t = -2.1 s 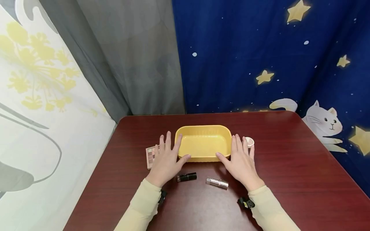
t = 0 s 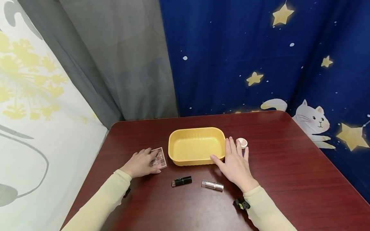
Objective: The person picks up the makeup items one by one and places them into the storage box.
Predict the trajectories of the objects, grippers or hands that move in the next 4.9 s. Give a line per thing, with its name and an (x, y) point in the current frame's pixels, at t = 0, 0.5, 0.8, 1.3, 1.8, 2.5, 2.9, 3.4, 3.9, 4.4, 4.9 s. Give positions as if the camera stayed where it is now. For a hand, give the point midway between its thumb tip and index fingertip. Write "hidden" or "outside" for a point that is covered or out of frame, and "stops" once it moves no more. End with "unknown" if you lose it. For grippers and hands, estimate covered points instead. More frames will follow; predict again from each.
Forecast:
square eyeshadow palette: (156, 159) (155, 161) (154, 160) (151, 155) (154, 147) (160, 139) (167, 136) (175, 136) (180, 136) (182, 139) (184, 140)
left hand: (156, 160) (157, 160) (156, 159) (152, 153) (155, 145) (163, 139) (170, 136) (177, 137) (183, 138) (185, 141) (186, 142)

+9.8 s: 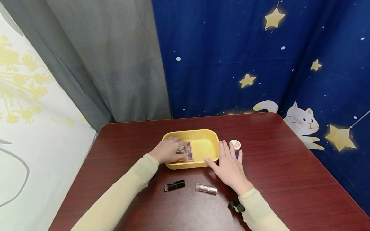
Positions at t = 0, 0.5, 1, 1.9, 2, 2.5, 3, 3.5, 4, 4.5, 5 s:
left hand: (184, 151) (182, 150) (180, 150) (175, 151) (173, 152) (170, 156) (170, 162) (172, 170) (174, 175) (176, 179) (175, 183)

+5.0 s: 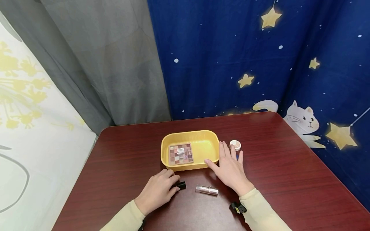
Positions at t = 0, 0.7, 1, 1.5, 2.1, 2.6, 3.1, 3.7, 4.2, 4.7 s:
black lipstick tube: (176, 187) (176, 187) (176, 187) (176, 186) (177, 183) (179, 178) (180, 171) (180, 165) (179, 157) (180, 156)
left hand: (175, 185) (176, 188) (175, 188) (176, 186) (177, 183) (179, 178) (181, 172) (182, 165) (181, 158) (181, 156)

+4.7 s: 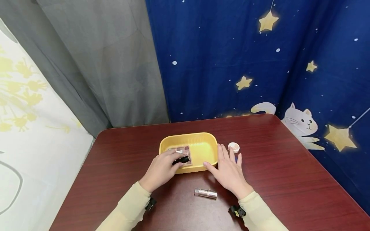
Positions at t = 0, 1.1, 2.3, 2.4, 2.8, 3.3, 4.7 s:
left hand: (181, 162) (178, 161) (178, 165) (178, 165) (177, 166) (175, 166) (174, 167)

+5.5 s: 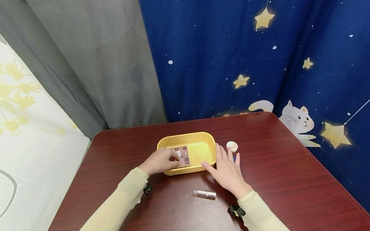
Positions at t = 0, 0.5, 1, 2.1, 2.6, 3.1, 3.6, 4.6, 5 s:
left hand: (178, 165) (176, 158) (177, 155) (173, 153) (172, 152) (166, 152) (167, 153) unknown

